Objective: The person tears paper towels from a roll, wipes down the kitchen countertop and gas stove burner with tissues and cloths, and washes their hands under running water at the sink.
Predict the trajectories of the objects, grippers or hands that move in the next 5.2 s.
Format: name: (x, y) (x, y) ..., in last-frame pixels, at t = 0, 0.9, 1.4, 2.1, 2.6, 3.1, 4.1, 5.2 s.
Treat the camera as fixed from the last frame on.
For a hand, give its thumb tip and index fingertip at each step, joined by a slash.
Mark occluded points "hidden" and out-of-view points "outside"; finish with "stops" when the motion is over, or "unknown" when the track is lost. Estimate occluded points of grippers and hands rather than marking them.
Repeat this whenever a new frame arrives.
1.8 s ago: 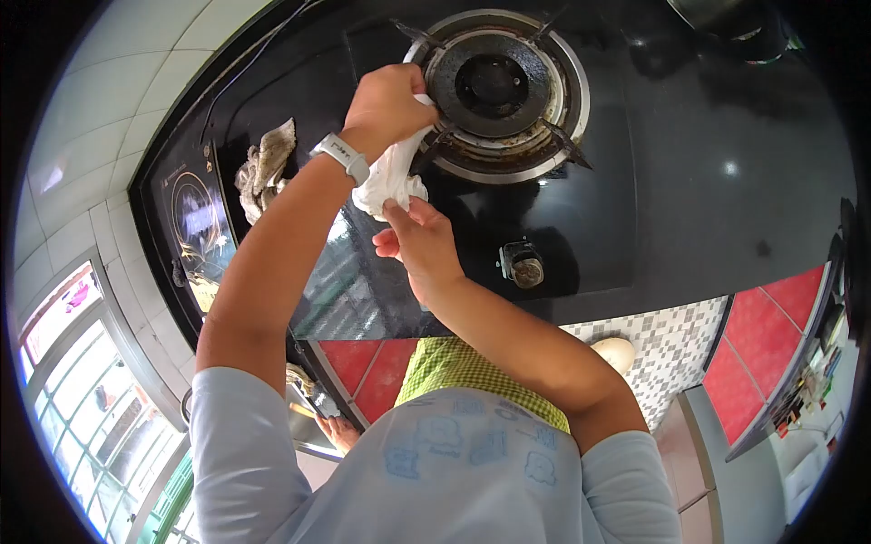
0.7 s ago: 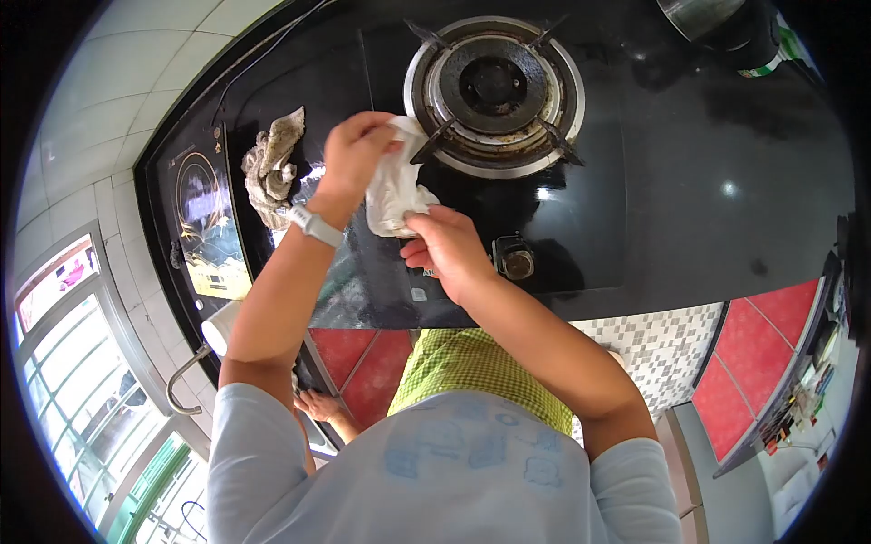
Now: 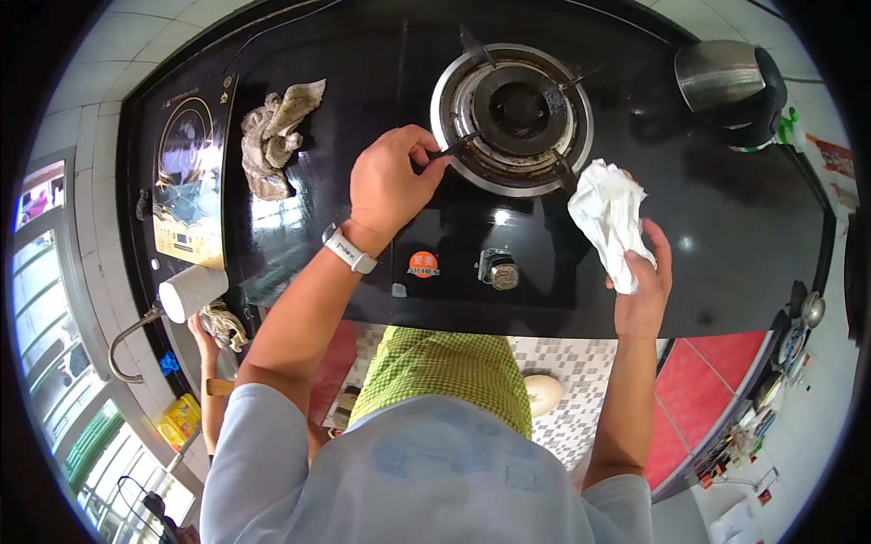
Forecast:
crumpled white paper towel: (608, 218) (426, 77) (495, 28) (517, 50) (542, 52) (520, 37) (551, 65) (574, 108)
left hand: (443, 158)/(430, 148) (395, 216)/(394, 207) (395, 202)/(395, 191) (405, 199)/(406, 191) (404, 210)/(404, 201) (413, 216)/(414, 206) (397, 247)/(398, 237) (436, 169)/(430, 170)
right hand: (629, 247)/(635, 224) (446, 110)/(443, 101) (506, 24)/(496, 5) (524, 59)/(525, 46) (543, 61)/(533, 47) (527, 56)/(524, 47) (547, 66)/(547, 52) (577, 112)/(579, 100)

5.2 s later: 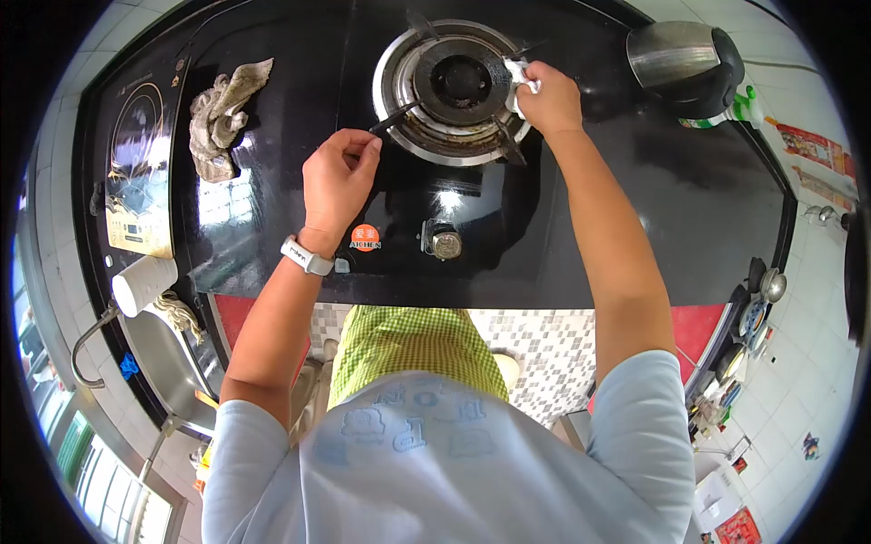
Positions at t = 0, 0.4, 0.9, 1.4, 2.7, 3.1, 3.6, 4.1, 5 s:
crumpled white paper towel: (520, 80) (513, 128) (528, 86) (520, 97) (547, 118) (522, 74) (516, 75) (526, 98) (561, 133)
left hand: (376, 138)/(371, 140) (378, 152)/(371, 155) (386, 190)/(383, 192) (367, 202)/(366, 203) (370, 219)/(370, 219) (372, 209)/(372, 209) (371, 193)/(371, 195) (350, 198)/(349, 198) (347, 219)/(349, 217)
right hand: (522, 83)/(525, 73) (515, 127)/(518, 118) (543, 87)/(537, 72) (522, 97)/(524, 91) (548, 82)/(547, 89) (519, 66)/(530, 62) (504, 56)/(531, 64) (514, 78)/(532, 80) (571, 108)/(560, 109)

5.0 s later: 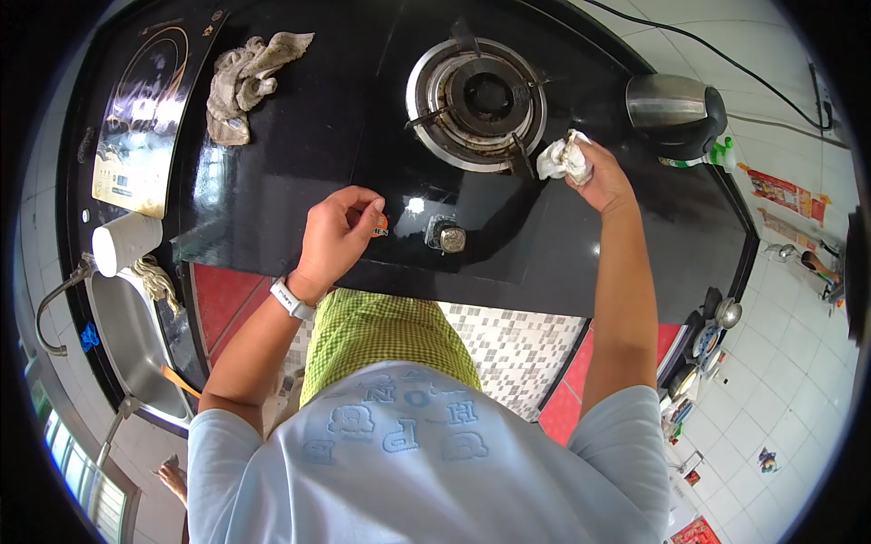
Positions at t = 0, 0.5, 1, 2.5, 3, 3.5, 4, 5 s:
crumpled white paper towel: (565, 158) (543, 159) (476, 115) (496, 163) (454, 146) (475, 168) (502, 176) (482, 173)
left hand: (378, 201)/(376, 200) (382, 205)/(380, 206) (380, 189)/(381, 184) (350, 208)/(352, 204) (348, 197)/(349, 193) (316, 200)/(319, 198) (337, 207)/(339, 205) (347, 211)/(348, 209)
right hand: (577, 138)/(567, 137) (572, 153)/(553, 121) (475, 138)/(471, 118) (511, 176)/(504, 163) (471, 161)/(449, 118) (489, 174)/(466, 134) (511, 179)/(505, 154) (473, 164)/(467, 160)

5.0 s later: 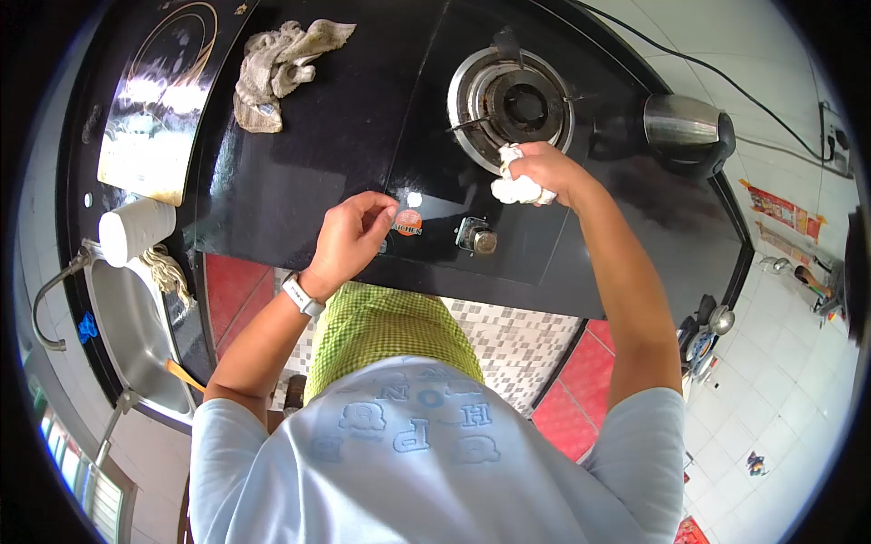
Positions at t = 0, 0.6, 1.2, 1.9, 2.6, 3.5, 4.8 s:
crumpled white paper towel: (519, 181) (552, 222) (501, 238) (437, 84) (480, 94) (476, 92) (443, 71)
left hand: (391, 209)/(390, 206) (476, 207)/(487, 176) (475, 241)/(473, 220) (422, 96)/(424, 71) (479, 102)/(479, 80) (487, 119)/(478, 78) (451, 96)/(431, 58)
right hand: (512, 171)/(504, 167) (567, 198)/(533, 201) (521, 219)/(513, 212) (492, 226)/(483, 209) (511, 219)/(500, 209) (502, 237)/(493, 228) (524, 238)/(518, 226)

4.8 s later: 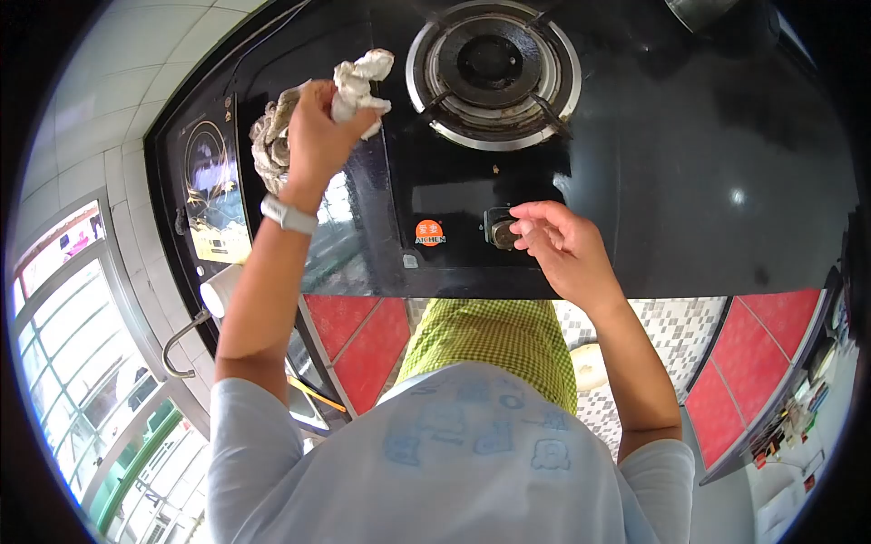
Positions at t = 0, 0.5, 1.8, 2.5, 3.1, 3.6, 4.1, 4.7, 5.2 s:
crumpled white paper towel: (359, 90) (468, 201) (458, 136) (447, 132) (508, 104) (561, 195) (427, 257) (341, 376) (413, 407)
left hand: (378, 107)/(345, 85) (474, 223)/(463, 189) (424, 223)/(429, 210) (432, 221)/(437, 208) (424, 226)/(432, 214) (471, 222)/(479, 202) (389, 314)/(390, 281) (348, 389)/(340, 371) (415, 413)/(414, 406)
right hand: (522, 224)/(515, 210) (477, 233)/(460, 175) (447, 146)/(450, 104) (439, 170)/(465, 123) (484, 132)/(509, 103) (588, 154)/(548, 149) (410, 243)/(412, 221) (332, 374)/(333, 351) (379, 417)/(380, 410)

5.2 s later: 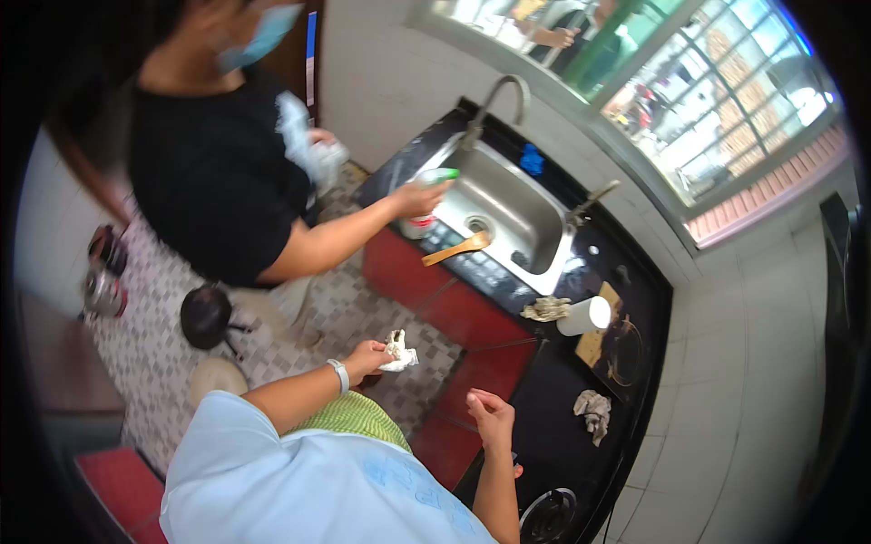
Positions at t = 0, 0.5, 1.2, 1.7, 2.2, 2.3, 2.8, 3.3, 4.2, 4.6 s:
crumpled white paper towel: (397, 354) (265, 393) (187, 265) hidden hidden hidden hidden hidden hidden hidden
left hand: (394, 354)/(393, 349) (260, 392)/(261, 391) (202, 280)/(198, 273) (166, 318)/(199, 316) (238, 376)/(250, 394) (261, 385)/(283, 395) (388, 380)/(382, 406) (401, 389)/(400, 394) (442, 385)/(442, 402) (480, 297)/(481, 308)
right hand: (471, 393)/(471, 392) (434, 428)/(435, 429) (332, 424)/(334, 425) (334, 440)/(335, 440) (385, 491)/(384, 488) (393, 499)/(391, 495) (408, 528)/(408, 525) (377, 522)/(377, 519) (412, 525)/(415, 521) (566, 350)/(592, 350)

